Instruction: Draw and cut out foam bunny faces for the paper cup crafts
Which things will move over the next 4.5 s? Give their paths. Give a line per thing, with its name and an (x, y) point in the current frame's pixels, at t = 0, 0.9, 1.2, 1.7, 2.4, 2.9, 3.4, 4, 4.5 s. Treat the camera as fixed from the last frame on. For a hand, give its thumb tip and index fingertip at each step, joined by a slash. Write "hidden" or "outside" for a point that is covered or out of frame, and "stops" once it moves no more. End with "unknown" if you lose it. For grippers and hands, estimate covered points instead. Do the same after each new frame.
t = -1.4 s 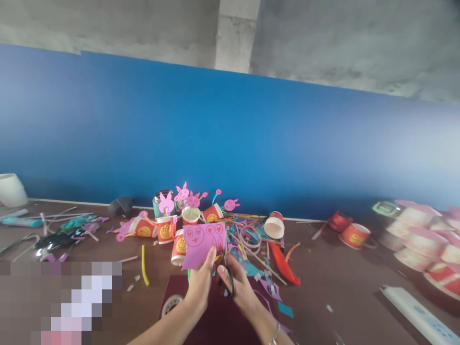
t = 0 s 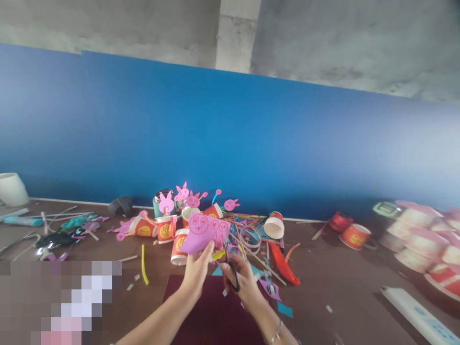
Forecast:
pink foam sheet with drawn faces: (206, 234) (207, 231) (207, 229) (209, 231) (209, 230) (209, 228) (212, 226) (220, 228) (228, 237)
left hand: (216, 240)/(215, 241) (215, 241)/(214, 246) (211, 239)/(211, 245) (212, 242)/(212, 250) (211, 240)/(212, 247) (210, 237)/(206, 252) (209, 236)/(206, 247) (215, 240)/(217, 244) (220, 246)/(216, 255)
right hand: (221, 263)/(218, 266) (223, 263)/(220, 266) (222, 268)/(222, 266) (224, 266)/(222, 267) (221, 269)/(223, 269) (222, 270)/(222, 270) (222, 271)/(222, 273) (227, 271)/(225, 261) (233, 274)/(226, 262)

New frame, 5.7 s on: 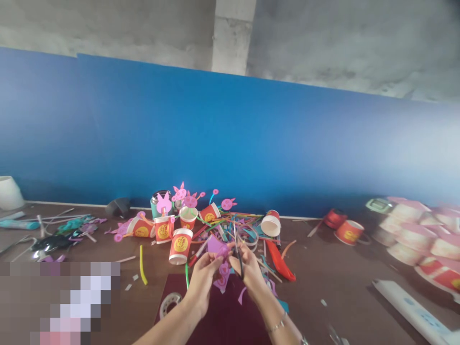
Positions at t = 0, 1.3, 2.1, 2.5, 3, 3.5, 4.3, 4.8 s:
black-handled scissors: (238, 254) (220, 266) (221, 266) stops
left hand: (226, 257)/(219, 264) (215, 250)/(217, 256) (215, 250)/(218, 249) (215, 250)/(217, 251) (214, 249)/(216, 256) (214, 250)/(217, 256) (216, 251)/(221, 250) (216, 251)/(221, 251)
right hand: (226, 257)/(230, 248) (212, 271)/(208, 266) (212, 269)/(209, 267) (213, 269)/(215, 271) (213, 271)/(216, 274) stops

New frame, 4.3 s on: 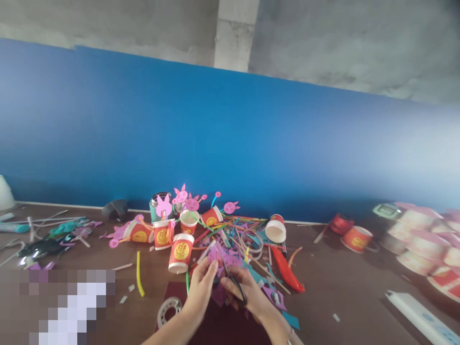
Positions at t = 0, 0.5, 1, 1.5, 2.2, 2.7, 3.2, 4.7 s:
black-handled scissors: (229, 276) (229, 275) (230, 277) (236, 265) (234, 268) (228, 278) stops
left hand: (220, 259)/(225, 257) (219, 259)/(224, 259) (220, 261)/(223, 264) (231, 271)/(228, 285) (221, 260)/(220, 268) stops
right hand: (220, 281)/(224, 286) (220, 281)/(221, 285) (221, 282)/(225, 286) (228, 268)/(228, 273) (225, 272)/(224, 275) (218, 286)/(219, 287) (220, 288)/(223, 290) (219, 285)/(223, 289)

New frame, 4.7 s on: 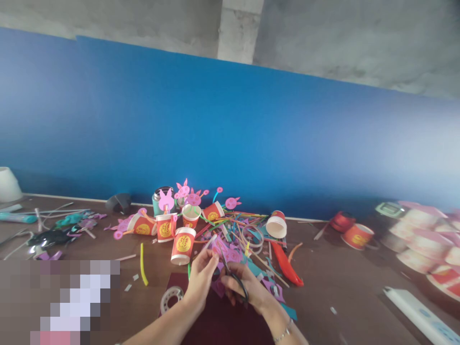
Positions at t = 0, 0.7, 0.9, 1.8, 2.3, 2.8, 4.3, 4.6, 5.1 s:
pink foam sheet with drawn faces: (226, 251) (226, 251) (226, 251) (226, 254) (227, 254) (227, 254) (227, 261) (225, 257) (226, 252)
black-handled scissors: (230, 273) (231, 272) (231, 272) (233, 272) (233, 273) (234, 273) (240, 272) (244, 261) (228, 271)
left hand: (220, 252)/(217, 261) (222, 253)/(218, 262) (222, 254)/(219, 262) (222, 254)/(221, 264) (221, 254)/(218, 266) (222, 256)/(217, 270) (229, 261)/(222, 267) (238, 274)/(228, 280) (216, 250)/(212, 258)
right hand: (220, 278)/(224, 281) (219, 277)/(224, 281) (220, 276)/(224, 280) (224, 279)/(228, 281) (224, 280)/(227, 284) (226, 280)/(229, 285) (234, 281)/(239, 283) (234, 263)/(238, 269) (218, 278)/(221, 280)

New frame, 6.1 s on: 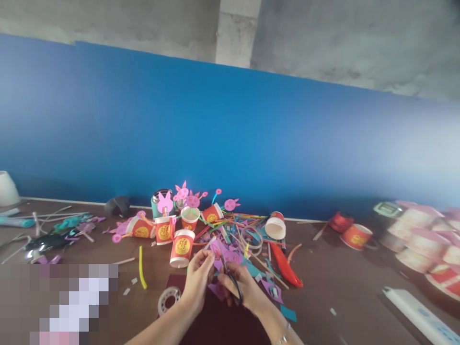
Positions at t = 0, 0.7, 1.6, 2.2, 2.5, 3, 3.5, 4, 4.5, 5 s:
black-handled scissors: (227, 272) (226, 274) (229, 274) (231, 274) (232, 275) (233, 274) (236, 270) (240, 265) (236, 264) (226, 276)
left hand: (216, 252)/(212, 261) (219, 254)/(213, 264) (221, 256)/(213, 266) (223, 258)/(214, 267) (223, 260)/(214, 267) (223, 260)/(214, 267) (222, 259)/(214, 265) (228, 263)/(220, 267) (225, 260)/(220, 266) (217, 252)/(213, 260)
right hand: (215, 275)/(220, 282) (214, 279)/(221, 282) (217, 280)/(224, 284) (219, 278)/(226, 285) (221, 279)/(226, 284) (222, 281)/(228, 283) (226, 274)/(231, 279) (228, 266)/(230, 269) (225, 266)/(225, 267) (214, 281)/(218, 281)

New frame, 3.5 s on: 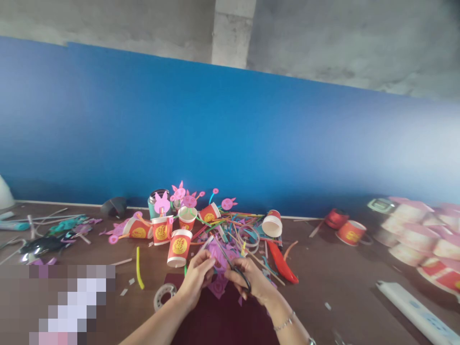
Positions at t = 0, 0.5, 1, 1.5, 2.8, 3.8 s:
black-handled scissors: (233, 268) (236, 263) (232, 262) (223, 274) stops
right hand: (222, 272)/(228, 277) (224, 264)/(227, 267) (222, 264)/(222, 265) (211, 279)/(215, 280) (210, 278)/(217, 281) (209, 275)/(215, 280)

